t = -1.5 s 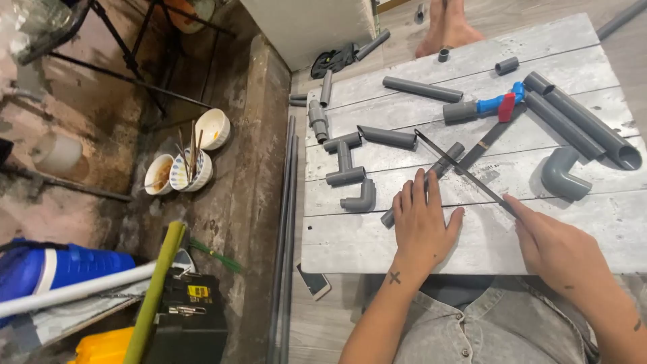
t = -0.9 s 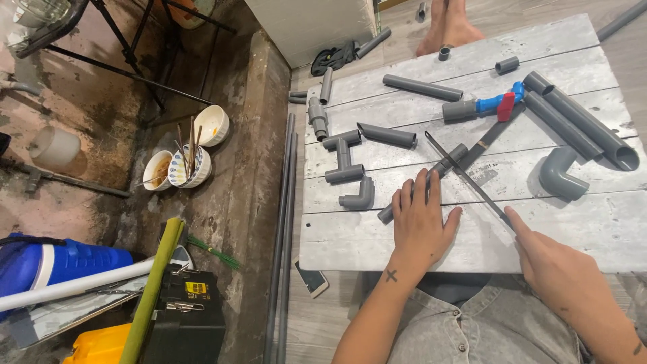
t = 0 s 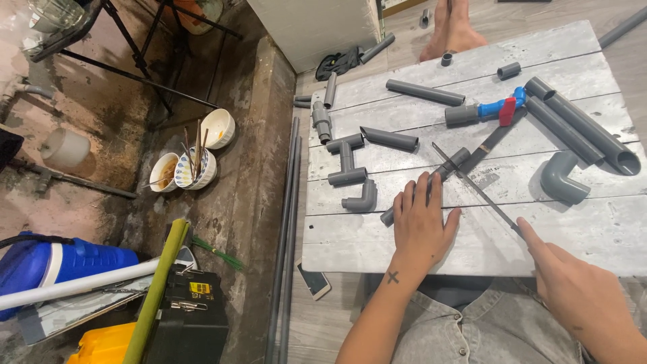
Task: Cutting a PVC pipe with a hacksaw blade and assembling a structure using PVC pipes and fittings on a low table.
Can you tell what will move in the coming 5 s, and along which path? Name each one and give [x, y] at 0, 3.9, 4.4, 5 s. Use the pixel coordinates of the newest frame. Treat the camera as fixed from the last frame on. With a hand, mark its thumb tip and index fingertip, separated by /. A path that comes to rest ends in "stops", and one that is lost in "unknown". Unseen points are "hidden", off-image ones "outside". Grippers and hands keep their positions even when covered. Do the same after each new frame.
hacksaw blade: [477, 189] [468, 181] [465, 184] [463, 182]
right hand: [545, 269]/[526, 221] [531, 241]/[517, 209] [524, 248]/[510, 213] [522, 257]/[503, 211]

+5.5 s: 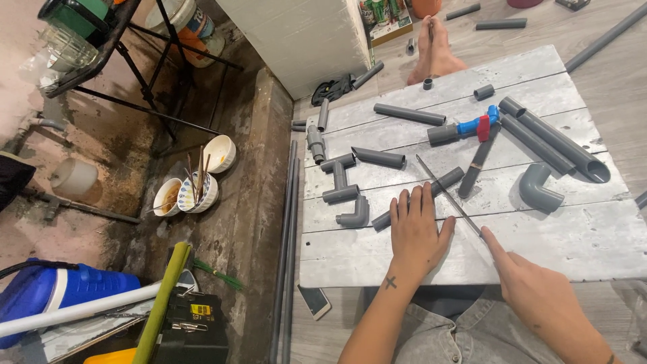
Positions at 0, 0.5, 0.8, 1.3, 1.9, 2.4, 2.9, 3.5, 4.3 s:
straight gray PVC pipe: [419, 198] [416, 200] [422, 172] [377, 138] [371, 142] [351, 140] [340, 140] [335, 142] [367, 137]
hacksaw blade: [451, 199] [446, 194] [445, 171] [393, 131] [388, 133] [393, 135] [397, 138] [393, 139] [389, 132]
left hand: [452, 218]/[426, 185] [429, 202]/[424, 185] [429, 177]/[418, 170] [383, 137]/[380, 135] [374, 134]/[372, 137] [357, 131]/[356, 133] [346, 132]/[341, 130] [340, 134]/[329, 131] [374, 135]/[366, 127]
right hand: [504, 273]/[488, 227] [504, 267]/[484, 221] [508, 248]/[486, 201] [460, 167]/[453, 150] [453, 156]/[446, 156] [461, 157]/[452, 153] [464, 159]/[454, 155] [464, 162]/[451, 155] [453, 153]/[450, 153]

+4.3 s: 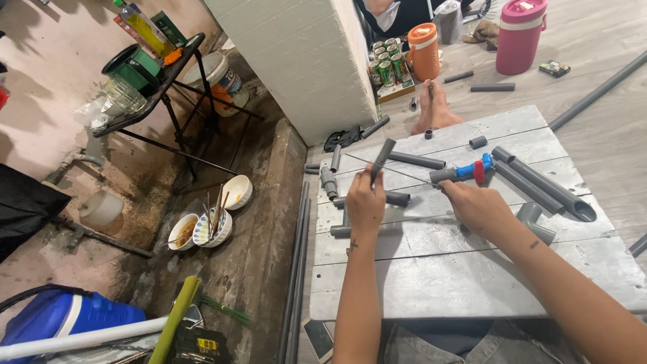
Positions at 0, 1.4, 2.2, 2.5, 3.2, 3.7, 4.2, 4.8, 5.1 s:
straight gray PVC pipe: [373, 176] [390, 182] [409, 184] [408, 183] [386, 176] [397, 180] [409, 184] [403, 184] [401, 185]
left hand: [380, 172]/[373, 165] [402, 177]/[397, 177] [415, 180]/[407, 177] [414, 181]/[408, 178] [399, 175]/[395, 175] [404, 176]/[398, 173] [414, 183]/[407, 180] [411, 180]/[406, 180] [409, 180]/[404, 180]

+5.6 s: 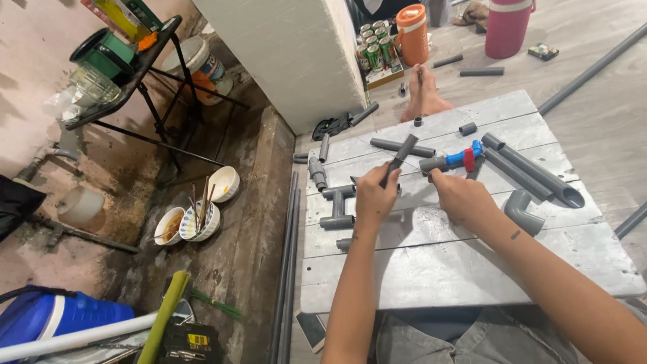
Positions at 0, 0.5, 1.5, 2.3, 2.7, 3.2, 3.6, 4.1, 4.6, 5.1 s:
straight gray PVC pipe: [390, 170] [379, 165] [394, 171] [398, 172] [376, 167] [363, 166] [396, 171] [367, 164] [389, 172] [389, 171]
left hand: [403, 170]/[398, 169] [393, 167]/[391, 170] [399, 171]/[395, 170] [403, 172]/[399, 172] [389, 170]/[384, 170] [379, 169]/[376, 170] [404, 171]/[397, 169] [382, 165]/[374, 164] [395, 167]/[389, 165] [397, 171]/[389, 167]

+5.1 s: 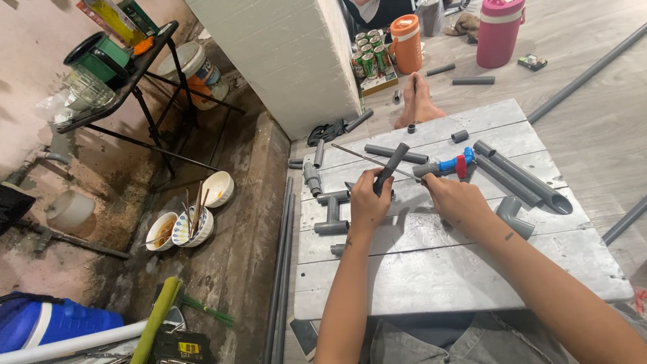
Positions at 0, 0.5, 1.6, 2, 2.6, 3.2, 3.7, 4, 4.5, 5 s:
straight gray PVC pipe: [384, 176] [383, 175] [388, 175] [389, 175] [390, 172] [399, 174] [397, 174] [396, 173] [386, 170] [388, 170]
left hand: [391, 176]/[383, 172] [391, 176]/[382, 173] [395, 177]/[386, 174] [397, 178]/[387, 174] [397, 176]/[388, 173] [407, 175]/[401, 178] [403, 177]/[397, 180] [404, 177]/[396, 178] [393, 172]/[384, 170] [393, 171]/[387, 176]

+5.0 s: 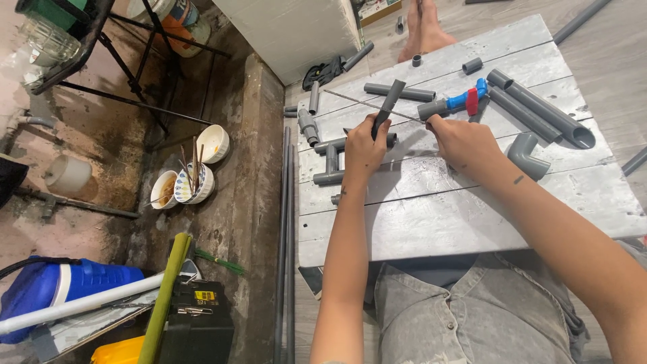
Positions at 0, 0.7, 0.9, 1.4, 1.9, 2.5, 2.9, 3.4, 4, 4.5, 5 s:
straight gray PVC pipe: [383, 116] [383, 117] [381, 115] [377, 116] [375, 120] [372, 119] [391, 123] [394, 124] [393, 123] [390, 124] [388, 124]
left hand: [388, 117]/[383, 123] [387, 118]/[383, 128] [385, 117]/[378, 123] [382, 118]/[374, 119] [382, 119]/[375, 122] [379, 118]/[368, 115] [400, 127]/[389, 120] [403, 128]/[394, 122] [401, 125]/[390, 121] stops

